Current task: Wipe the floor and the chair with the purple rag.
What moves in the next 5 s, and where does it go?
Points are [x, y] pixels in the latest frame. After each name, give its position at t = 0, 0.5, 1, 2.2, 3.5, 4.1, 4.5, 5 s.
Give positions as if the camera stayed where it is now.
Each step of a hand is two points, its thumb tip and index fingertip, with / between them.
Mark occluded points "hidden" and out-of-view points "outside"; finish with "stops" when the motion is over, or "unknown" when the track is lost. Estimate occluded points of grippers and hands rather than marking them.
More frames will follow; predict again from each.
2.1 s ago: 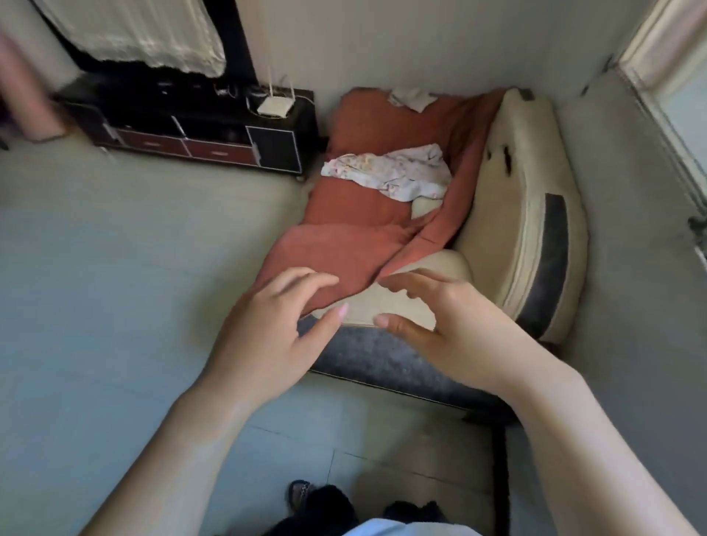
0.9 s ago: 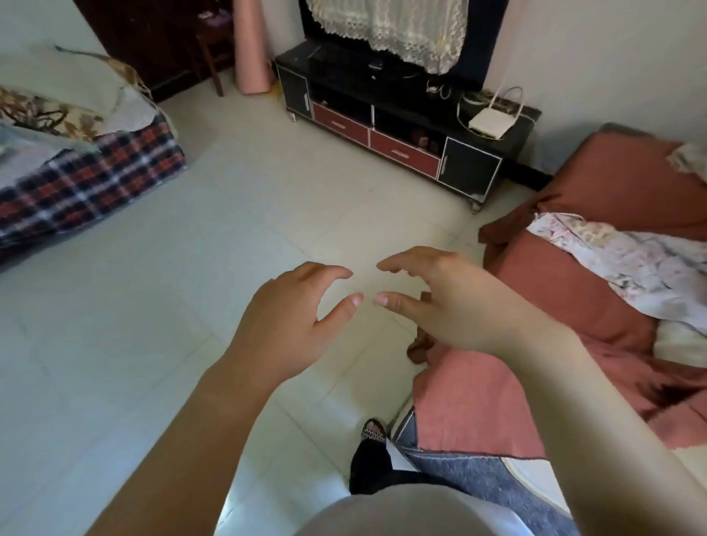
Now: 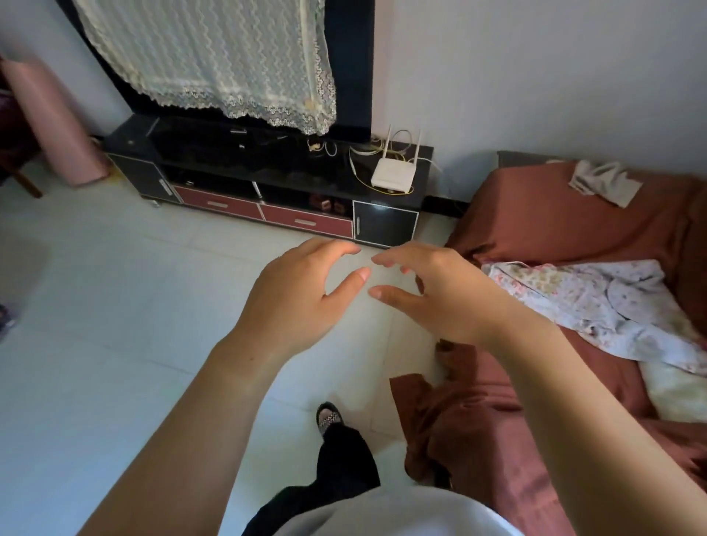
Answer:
left hand: [366, 270]/[362, 244] [180, 105]/[186, 105] [119, 53]/[119, 58] outside outside outside outside outside
right hand: [367, 292]/[366, 256] [184, 110]/[186, 104] [135, 49]/[136, 50] outside outside outside outside outside

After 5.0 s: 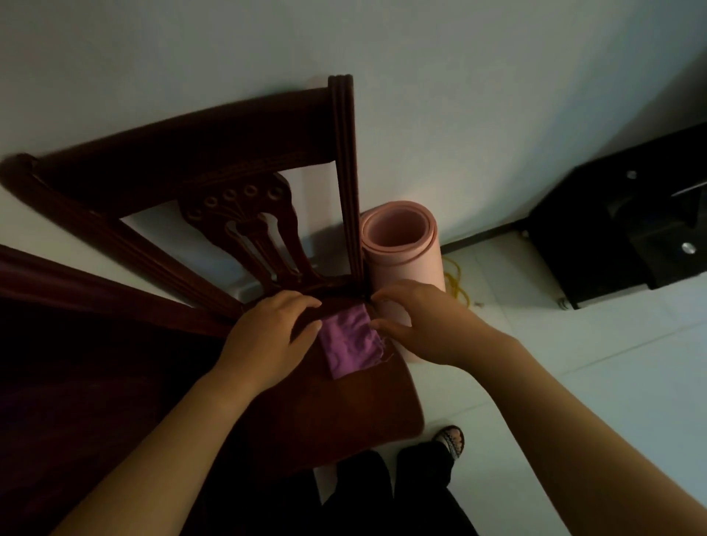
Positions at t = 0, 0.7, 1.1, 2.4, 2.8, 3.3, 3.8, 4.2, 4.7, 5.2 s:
purple rag: [351, 340] [351, 340] [350, 343] [437, 378] [662, 502] outside outside outside outside outside
left hand: [323, 318]/[323, 294] [309, 341]/[307, 325] [321, 340]/[319, 317] [394, 352]/[396, 318] [615, 433]/[629, 376] outside outside outside outside outside
right hand: [369, 318]/[366, 291] [326, 344]/[331, 324] [337, 349]/[342, 322] [432, 372]/[436, 350] [664, 491]/[689, 451] outside outside outside outside outside

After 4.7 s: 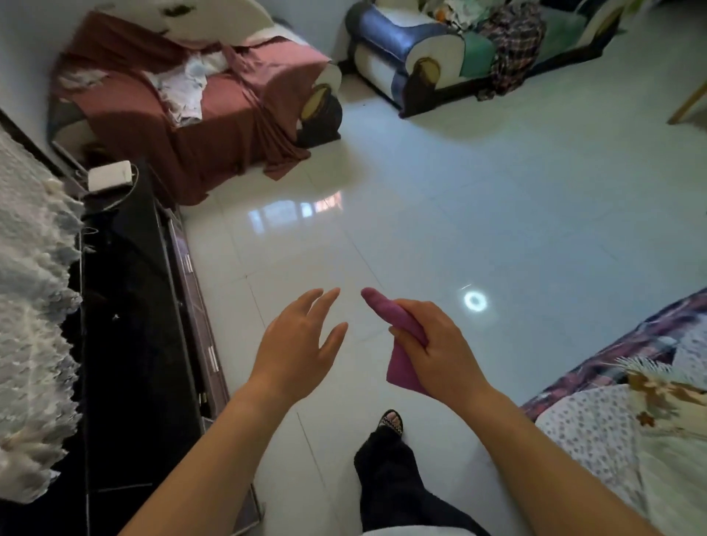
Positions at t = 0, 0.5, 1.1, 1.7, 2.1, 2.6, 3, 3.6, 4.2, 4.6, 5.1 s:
purple rag: [403, 338] [435, 214] [452, 135] [461, 178] [444, 242] [428, 285] [429, 284] [431, 282] [436, 274] [440, 273] [439, 260]
left hand: [345, 323]/[335, 284] [397, 190]/[393, 169] [416, 111]/[422, 101] [436, 159]/[442, 152] [420, 225]/[426, 219] [410, 275]/[416, 267] [413, 270]/[419, 262] [417, 265]/[424, 257] [416, 260]/[422, 251] [416, 253]/[419, 244] [416, 253]/[420, 244]
right hand: [395, 328]/[385, 307] [430, 203]/[425, 189] [450, 127]/[452, 120] [462, 170]/[464, 167] [446, 235]/[449, 232] [428, 278]/[434, 275] [422, 275]/[430, 274] [426, 275]/[434, 273] [433, 267]/[440, 265] [436, 266]/[444, 264] [433, 252]/[439, 251]

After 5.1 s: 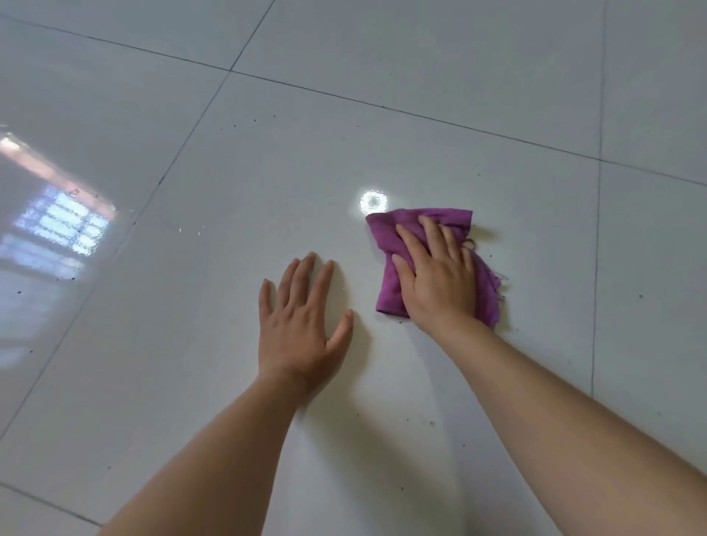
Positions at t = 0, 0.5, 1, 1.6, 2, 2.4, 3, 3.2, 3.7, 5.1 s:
purple rag: [432, 264] [413, 259] [401, 328] [373, 318] [340, 302] [362, 312] [299, 326] [327, 294] [316, 236] [283, 239]
left hand: [348, 307]/[327, 257] [348, 308]/[327, 257] [309, 316]/[283, 266] [270, 338]/[247, 290] [269, 339]/[247, 290] [265, 345]/[248, 291] [191, 293]/[168, 254] [193, 292]/[167, 253] [191, 291]/[170, 252] [158, 257]/[125, 228]
right hand: [396, 254]/[401, 230] [377, 255]/[380, 221] [365, 325]/[366, 290] [337, 322]/[334, 285] [302, 308]/[303, 270] [318, 308]/[331, 272] [253, 331]/[265, 286] [284, 286]/[304, 253] [275, 226]/[294, 199] [242, 234]/[258, 205]

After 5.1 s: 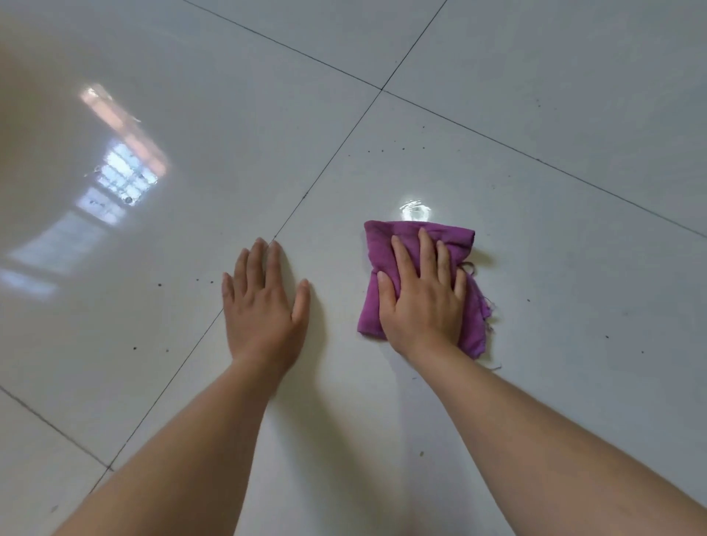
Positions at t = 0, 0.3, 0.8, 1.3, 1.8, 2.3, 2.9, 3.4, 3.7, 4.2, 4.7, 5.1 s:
purple rag: [422, 285] [422, 283] [411, 308] [403, 234] [375, 268] [369, 269] [337, 275] [318, 256] [287, 249] [320, 283] [246, 271] [213, 237]
left hand: [300, 280]/[269, 241] [303, 279]/[274, 242] [303, 280]/[275, 241] [302, 281]/[272, 237] [294, 290]/[273, 246] [292, 290]/[271, 244] [213, 285]/[195, 242] [213, 285]/[194, 244] [214, 284]/[195, 243] [211, 286]/[193, 242] [125, 266]/[103, 227] [114, 264]/[94, 227]
right hand: [385, 272]/[398, 241] [385, 273]/[397, 243] [376, 294]/[394, 265] [365, 223]/[379, 193] [334, 261]/[349, 231] [338, 260]/[345, 237] [303, 262]/[313, 240] [285, 243]/[294, 221] [252, 240]/[264, 222] [284, 266]/[300, 252] [204, 259]/[223, 240] [177, 227]/[189, 210]

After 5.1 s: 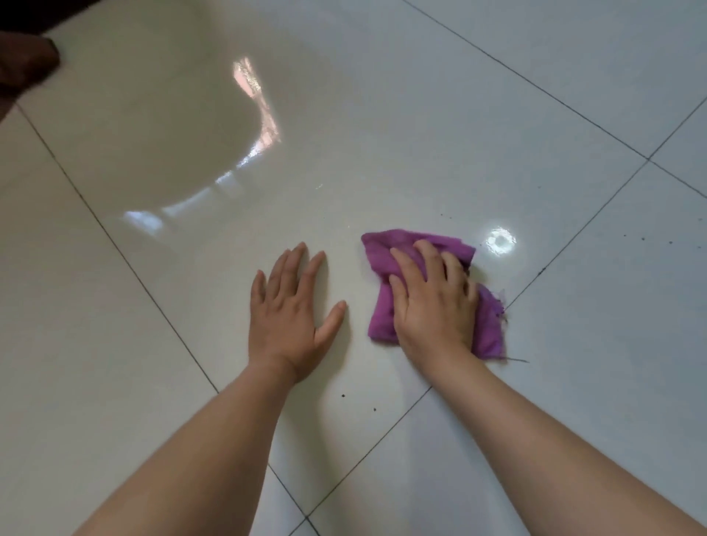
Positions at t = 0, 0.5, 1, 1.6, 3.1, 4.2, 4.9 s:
purple rag: [430, 292] [399, 239] [387, 248] [409, 280] [445, 385] [600, 450] [637, 296]
left hand: [339, 301]/[317, 251] [340, 298]/[318, 253] [333, 296]/[313, 254] [290, 265]/[258, 225] [288, 266]/[264, 228] [498, 426]/[481, 358] [551, 314]/[538, 262]
right hand: [399, 274]/[405, 253] [363, 227]/[368, 205] [350, 247]/[350, 222] [372, 273]/[373, 249] [407, 376]/[412, 342] [562, 428]/[561, 388] [601, 268]/[617, 243]

